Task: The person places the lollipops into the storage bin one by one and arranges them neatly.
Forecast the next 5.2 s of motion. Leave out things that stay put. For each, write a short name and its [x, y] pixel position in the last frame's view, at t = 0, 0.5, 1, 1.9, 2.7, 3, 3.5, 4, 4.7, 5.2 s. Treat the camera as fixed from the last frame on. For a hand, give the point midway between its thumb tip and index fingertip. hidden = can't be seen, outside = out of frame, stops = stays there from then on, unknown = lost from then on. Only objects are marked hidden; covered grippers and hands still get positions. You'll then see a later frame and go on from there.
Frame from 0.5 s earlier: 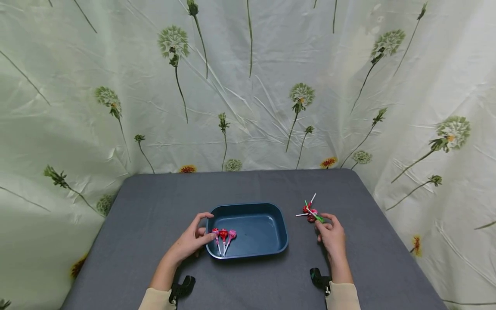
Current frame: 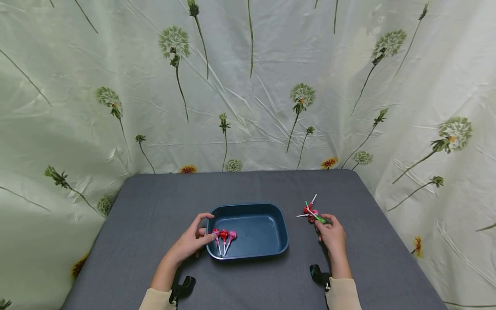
green lollipop: [320, 220] [320, 221] [318, 220] [293, 211] [267, 214] [259, 217] [247, 224] [241, 234] [239, 236] [237, 241]
right hand: [318, 220] [318, 222] [316, 221] [291, 213] [263, 216] [255, 219] [244, 226] [238, 236] stops

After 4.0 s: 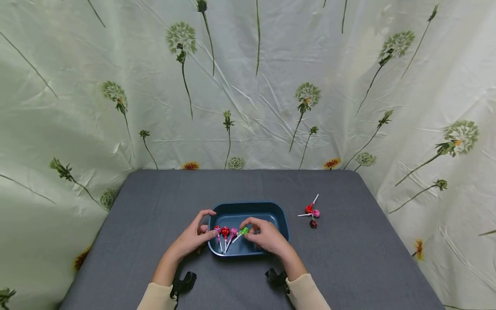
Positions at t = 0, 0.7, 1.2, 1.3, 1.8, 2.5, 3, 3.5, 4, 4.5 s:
right hand: [240, 234] [237, 238] [238, 235] [239, 233] [252, 223] [281, 215] [300, 217] [313, 219] [317, 217] [316, 214]

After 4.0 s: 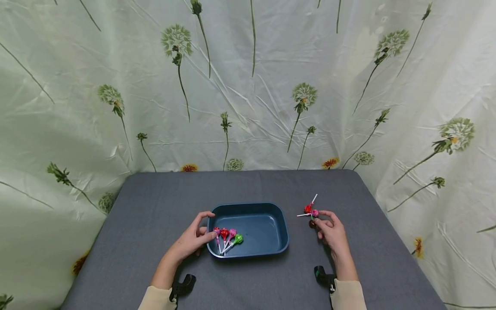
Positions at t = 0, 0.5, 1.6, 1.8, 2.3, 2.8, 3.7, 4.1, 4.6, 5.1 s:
pink lollipop: [314, 214] [314, 213] [312, 214] [311, 214] [302, 215] [299, 213] [290, 211] [279, 213] [269, 216] [257, 222]
right hand: [316, 217] [314, 214] [311, 215] [310, 215] [300, 214] [297, 213] [288, 209] [277, 212] [267, 216] [254, 222]

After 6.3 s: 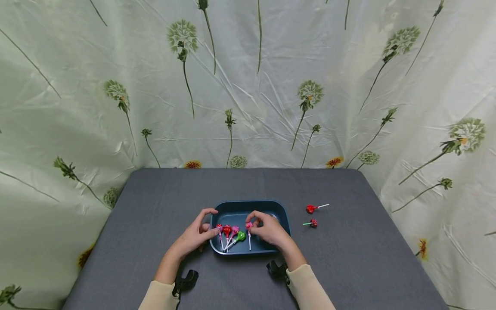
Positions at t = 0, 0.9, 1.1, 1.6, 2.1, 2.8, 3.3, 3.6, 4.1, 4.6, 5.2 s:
right hand: [244, 228] [244, 230] [245, 230] [248, 224] [264, 213] [286, 211] [302, 215] [308, 216] [312, 219] [311, 222] [308, 223]

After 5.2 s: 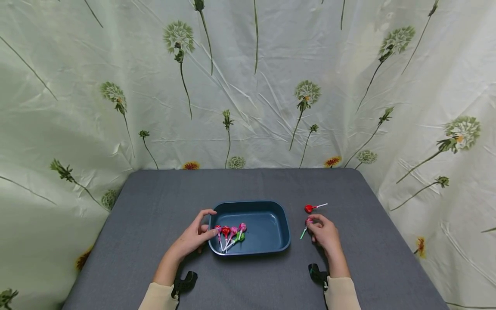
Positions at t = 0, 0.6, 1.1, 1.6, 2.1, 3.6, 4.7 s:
dark red lollipop with green stick: [308, 223] [304, 216] [296, 214] [282, 214] [274, 215] [252, 223] [249, 227]
right hand: [306, 222] [302, 216] [293, 213] [280, 213] [270, 215] [248, 224] [245, 229]

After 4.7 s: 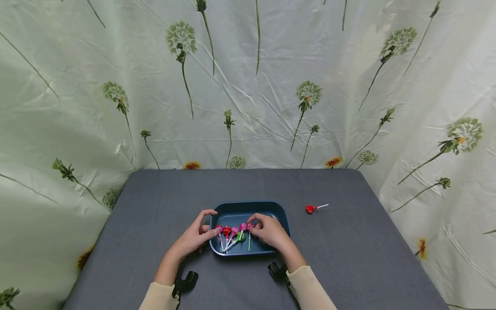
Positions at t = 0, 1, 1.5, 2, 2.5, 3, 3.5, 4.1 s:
right hand: [246, 229] [249, 224] [261, 217] [282, 209] [301, 202] [311, 197] [313, 200] [310, 206]

